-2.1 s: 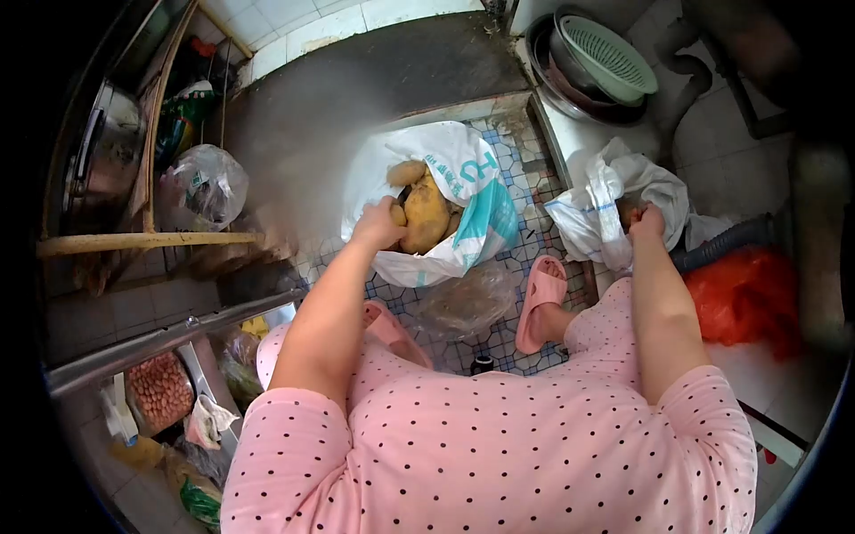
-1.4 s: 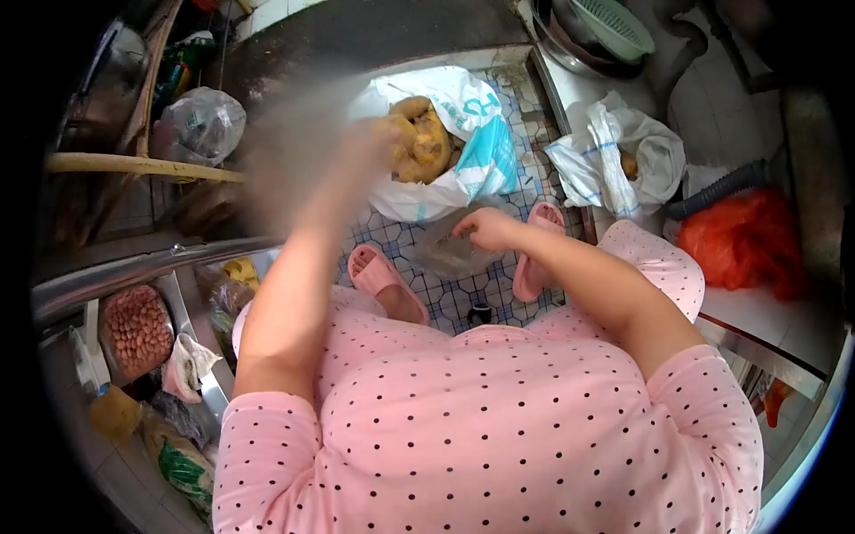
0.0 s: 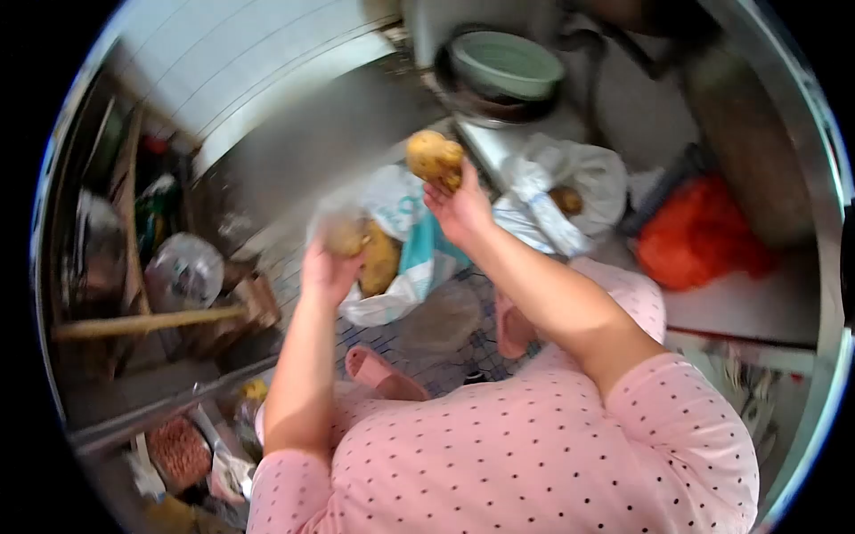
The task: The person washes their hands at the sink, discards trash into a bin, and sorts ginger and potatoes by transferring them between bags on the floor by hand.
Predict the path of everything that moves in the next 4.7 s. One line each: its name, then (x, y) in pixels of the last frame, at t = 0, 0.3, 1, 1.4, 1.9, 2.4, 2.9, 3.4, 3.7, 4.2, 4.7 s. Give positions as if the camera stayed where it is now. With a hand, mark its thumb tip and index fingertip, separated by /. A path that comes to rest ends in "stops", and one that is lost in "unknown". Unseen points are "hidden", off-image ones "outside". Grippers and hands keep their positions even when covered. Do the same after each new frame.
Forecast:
white woven sack with blue stripe: (561, 195) (561, 195) (561, 195) (561, 195) (561, 195) (561, 195) (561, 195) (564, 197) (556, 202) (573, 149) (540, 151)
knobby yellow potato: (434, 158) (589, 185) (585, 215) (585, 215) (585, 215) (585, 215) (585, 215) (585, 215) (585, 215) (585, 215) hidden
brown oval potato: (343, 235) (397, 250) (373, 237) (346, 248) (341, 248) (349, 258) (470, 203) (569, 195) (569, 195) (569, 195) hidden
left hand: (322, 216)/(344, 214) (373, 229)/(392, 230) (351, 231)/(358, 221) (308, 240)/(321, 233) (305, 246)/(308, 235) (337, 251)/(333, 241) (444, 254)/(438, 225) (557, 202)/(521, 196) (537, 205)/(522, 204) (512, 143)/(511, 139) (542, 184)/(543, 165)
right hand: (464, 159)/(440, 165) (602, 191)/(591, 199) (520, 160)/(525, 148) (359, 225)/(348, 226) (374, 228)/(363, 224) (419, 304)/(419, 315) (480, 184)/(476, 182) (584, 178)/(597, 173) (584, 184)/(591, 174) (641, 117)/(645, 106) (562, 163)/(556, 155)

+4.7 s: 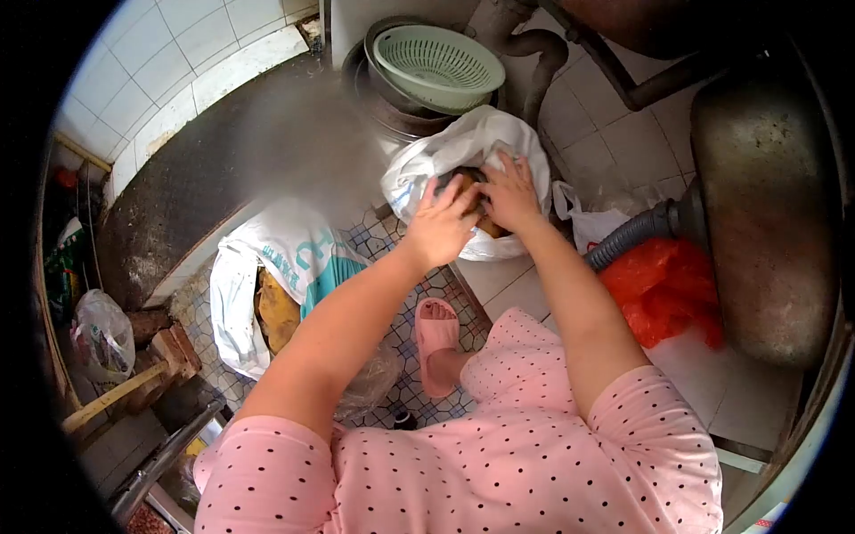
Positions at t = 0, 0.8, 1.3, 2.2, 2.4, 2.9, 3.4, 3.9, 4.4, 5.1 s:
white woven sack with blue stripe: (468, 179) (479, 202) (479, 202) (479, 202) (479, 202) (479, 202) (479, 202) (479, 202) (479, 202) (478, 195)
very large long yellow potato: (277, 311) (277, 311) (276, 306) (214, 383) (205, 374) (203, 365) (194, 355) (237, 363) (261, 362) (489, 212)
left hand: (468, 229)/(470, 204) (275, 359)/(268, 350) (295, 323)/(260, 306) (232, 406)/(187, 356) (162, 390)/(162, 336) (162, 372)/(197, 332) (184, 371)/(182, 330) (209, 374)/(218, 337) (241, 375)/(236, 332) (499, 205)/(479, 188)
right hand: (494, 196)/(487, 184) (298, 341)/(299, 332) (321, 305)/(332, 281) (217, 298)/(203, 303) (203, 341)/(192, 328) (192, 335)/(185, 298) (212, 383)/(193, 357) (351, 397)/(339, 389) (326, 347)/(319, 344) (511, 270)/(503, 262)

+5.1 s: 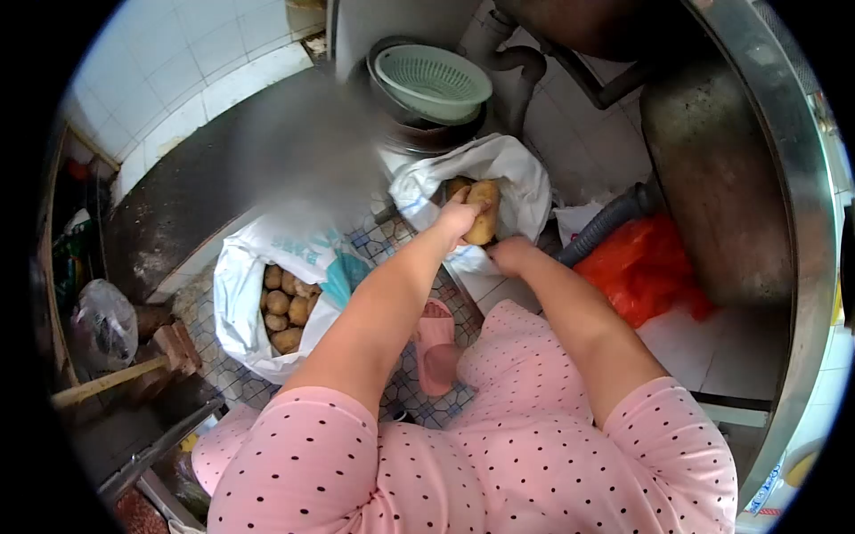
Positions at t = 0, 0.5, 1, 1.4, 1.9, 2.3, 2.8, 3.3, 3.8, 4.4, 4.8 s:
white plastic bag with teal print: (287, 294) (289, 290) (299, 276) (299, 279) (294, 282) (292, 282) (293, 307) stops
white woven sack with blue stripe: (470, 198) (481, 214) stops
very large long yellow potato: (481, 211) (502, 214) stops
handful of garlic bulbs: (306, 286) (306, 286) (306, 286) (306, 286) (294, 283) (295, 289) (264, 312) (222, 328) outside (239, 471) (256, 480)
left hand: (490, 201)/(471, 189) (309, 293)/(315, 283) (307, 335)/(302, 330) (265, 324)/(263, 322) (273, 320)/(269, 320) (279, 322)/(269, 320) (220, 318)/(241, 308) (179, 345)/(209, 311) unknown
right hand: (502, 266)/(495, 260) (498, 253)/(493, 250) (359, 281)/(361, 270) (315, 291)/(300, 270) (306, 297)/(292, 267) (310, 303)/(293, 279) (307, 299)/(294, 290) (228, 299)/(228, 261) (182, 526)/(169, 496) (243, 374)/(206, 403) (228, 439)/(214, 418)

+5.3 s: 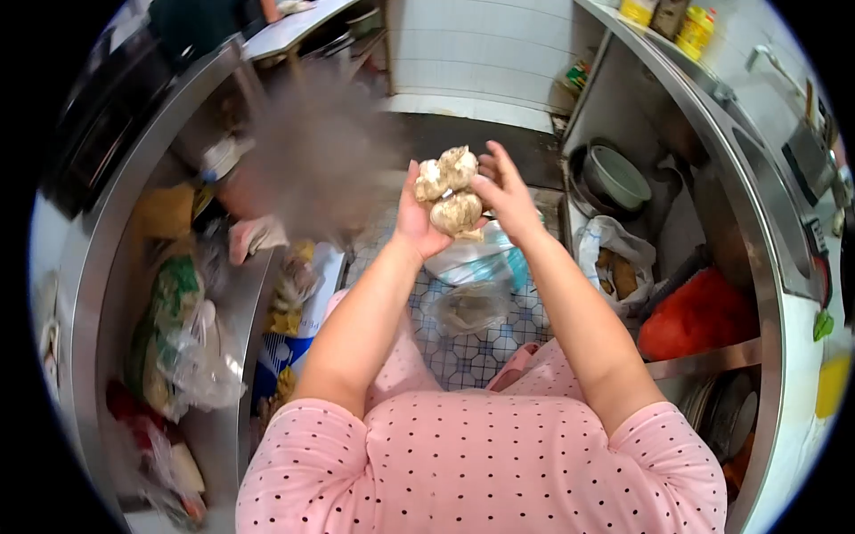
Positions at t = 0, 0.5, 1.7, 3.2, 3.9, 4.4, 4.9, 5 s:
white plastic bag with teal print: (476, 248) (476, 248) (476, 248) (480, 234) (480, 217) stops
handful of garlic bulbs: (450, 191) (311, 331) hidden hidden hidden hidden hidden hidden
round brown potato: hidden hidden hidden (499, 247) (502, 241) (492, 206) (485, 202) (484, 203)
left hand: (408, 162)/(464, 162) (272, 324)/(311, 305) (288, 375)/(290, 369) (467, 278)/(466, 273) (469, 235)/(468, 228) (499, 217)/(490, 200) (492, 213)/(484, 198) (490, 215)/(482, 198)
right hand: (472, 180)/(492, 144) (327, 302)/(315, 277) (316, 286)/(311, 275) (499, 280)/(500, 277) (506, 251)/(507, 231) (503, 206)/(509, 188) (498, 187)/(489, 190) (497, 188)/(489, 192)

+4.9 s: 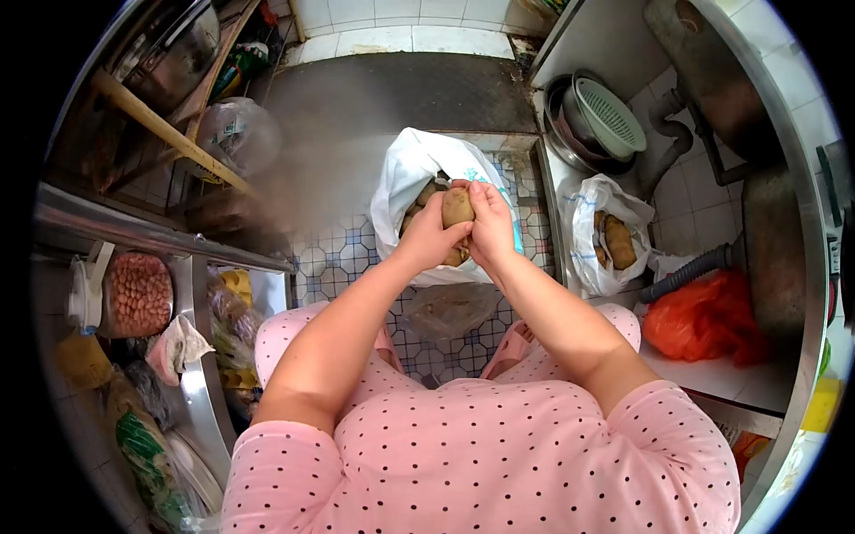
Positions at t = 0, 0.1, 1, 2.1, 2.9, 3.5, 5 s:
round brown potato: (457, 208) (456, 209) (429, 197) (387, 167) (400, 167) (534, 195) (600, 237)
round yellowish potato: hidden hidden (452, 251) (407, 207) (410, 207) (515, 222) (592, 255)
left hand: (472, 226)/(454, 196) (469, 230)/(451, 197) (442, 211)/(431, 191) (382, 161)/(398, 162) (393, 162)/(414, 173) (504, 192)/(498, 164) (437, 291)/(438, 263)
right hand: (475, 183)/(460, 187) (474, 184)/(460, 188) (458, 249)/(462, 247) (424, 182)/(412, 178) (450, 183)/(453, 167) (551, 185)/(508, 182) (454, 259)/(450, 232)

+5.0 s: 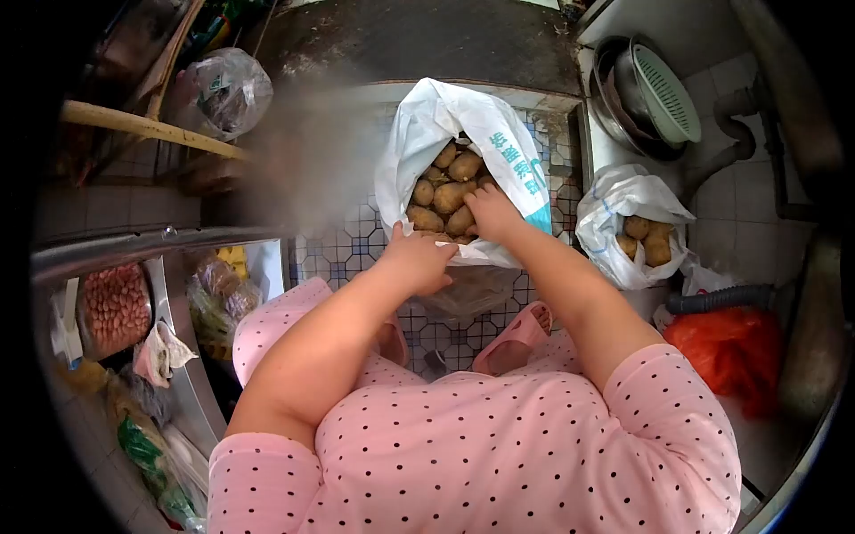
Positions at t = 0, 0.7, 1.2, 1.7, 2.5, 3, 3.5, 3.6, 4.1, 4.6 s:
oblong sprouted potato: (461, 220) (466, 213) (511, 161) (543, 166) (474, 206) (471, 322) hidden hidden hidden hidden
round sprouted potato: hidden hidden (458, 173) (446, 188) (426, 182) (430, 247) (430, 208) (441, 201) (479, 207) (469, 203)
left hand: (447, 284)/(451, 248) (432, 277)/(431, 246) (481, 204)/(449, 138) (463, 178)/(468, 126) (482, 229)/(465, 172) (444, 216)/(447, 210) (420, 181)/(442, 183) (432, 172)/(460, 183) (462, 169)/(488, 189) (449, 171)/(476, 196)
right hand: (471, 236)/(469, 204) (469, 226)/(490, 195) (544, 158)/(488, 142) (569, 184)/(522, 155) (487, 164)/(466, 169) (461, 292)/(458, 299) (460, 303)/(469, 307) (462, 287)/(467, 275) (496, 180)/(492, 151) (506, 160)/(485, 142)

